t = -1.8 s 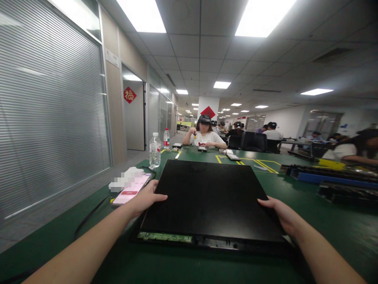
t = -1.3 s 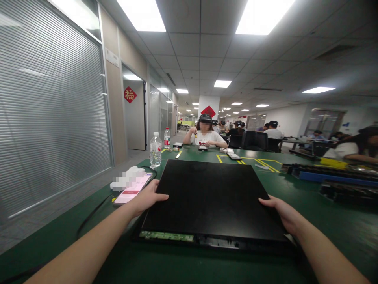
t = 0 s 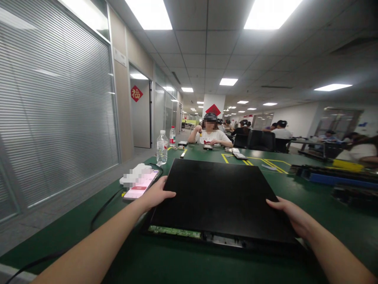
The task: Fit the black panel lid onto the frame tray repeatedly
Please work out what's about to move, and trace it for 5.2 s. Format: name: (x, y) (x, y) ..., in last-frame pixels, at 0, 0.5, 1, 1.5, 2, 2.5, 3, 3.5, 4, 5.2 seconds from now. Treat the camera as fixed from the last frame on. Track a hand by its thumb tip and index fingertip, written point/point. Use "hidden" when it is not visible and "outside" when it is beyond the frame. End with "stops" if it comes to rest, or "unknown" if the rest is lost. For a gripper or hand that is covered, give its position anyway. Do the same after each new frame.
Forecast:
right hand: (264, 201)/(261, 196) (264, 203)/(261, 196) (264, 203)/(263, 194) (264, 204)/(264, 193) (267, 201)/(268, 193) (274, 195)/(273, 190) (275, 197)/(272, 192) (275, 197)/(273, 193) (274, 195)/(271, 197) (272, 196)/(270, 201)

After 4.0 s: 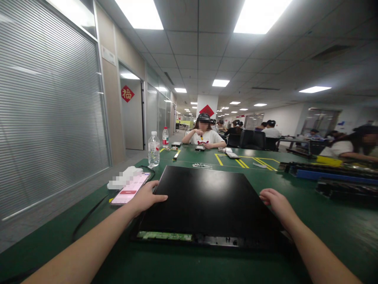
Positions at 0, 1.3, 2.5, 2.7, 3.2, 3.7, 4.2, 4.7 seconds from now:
right hand: (262, 192)/(260, 194) (261, 193)/(258, 198) (260, 192)/(258, 196) (261, 192)/(259, 197) (258, 193)/(258, 199) (255, 195)/(260, 203) (256, 199)/(261, 206) (256, 200)/(259, 205)

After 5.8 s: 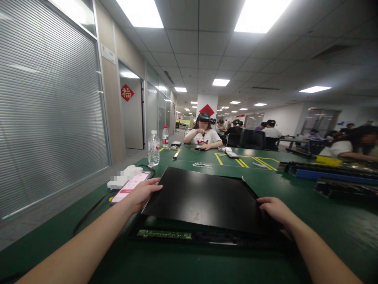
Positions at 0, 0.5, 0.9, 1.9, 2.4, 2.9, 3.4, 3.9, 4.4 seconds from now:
left hand: (166, 187)/(168, 178) (164, 191)/(166, 186) (161, 196)/(166, 191) (167, 224)/(178, 207) (168, 229)/(176, 215) (167, 228)/(170, 225) (165, 227)/(170, 225) (164, 226)/(170, 226) (160, 192)/(161, 191)
right hand: (262, 206)/(256, 203) (265, 208)/(256, 201) (270, 212)/(255, 201) (266, 209)/(254, 201) stops

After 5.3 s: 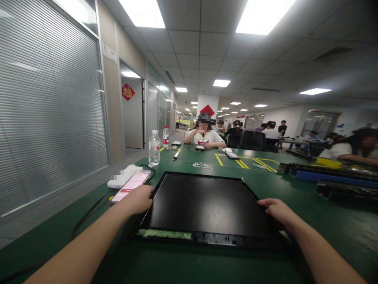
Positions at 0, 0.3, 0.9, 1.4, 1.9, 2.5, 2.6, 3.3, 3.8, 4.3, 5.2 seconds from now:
left hand: (150, 199)/(152, 200) (152, 199)/(153, 198) (169, 229)/(180, 209) (170, 229)/(180, 215) (172, 226)/(179, 213) (157, 197)/(153, 195) (156, 197)/(152, 197) (151, 191)/(156, 189) (152, 192)/(156, 188) (152, 194)/(157, 188) (164, 181)/(161, 175)

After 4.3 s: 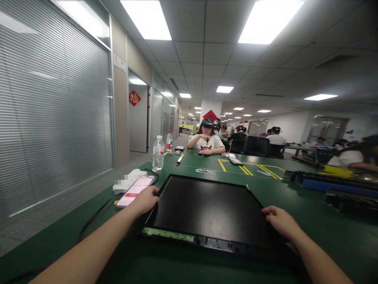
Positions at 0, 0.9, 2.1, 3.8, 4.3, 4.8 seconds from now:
left hand: (156, 200)/(161, 193) (168, 187)/(165, 181) (174, 190)/(174, 186) (167, 192)/(167, 188) (168, 199)/(169, 194) (168, 200)/(170, 196)

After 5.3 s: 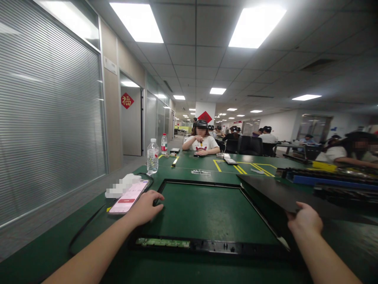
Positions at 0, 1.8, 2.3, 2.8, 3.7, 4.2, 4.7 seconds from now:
black panel lid: (293, 195) hidden hidden (206, 190) (203, 199) (204, 199) (204, 201)
left hand: (163, 204)/(165, 200) (153, 206)/(164, 199) (157, 180)/(162, 183) (154, 185)/(156, 181) (159, 188)/(163, 184) (164, 193)/(166, 188) (164, 194)/(166, 190)

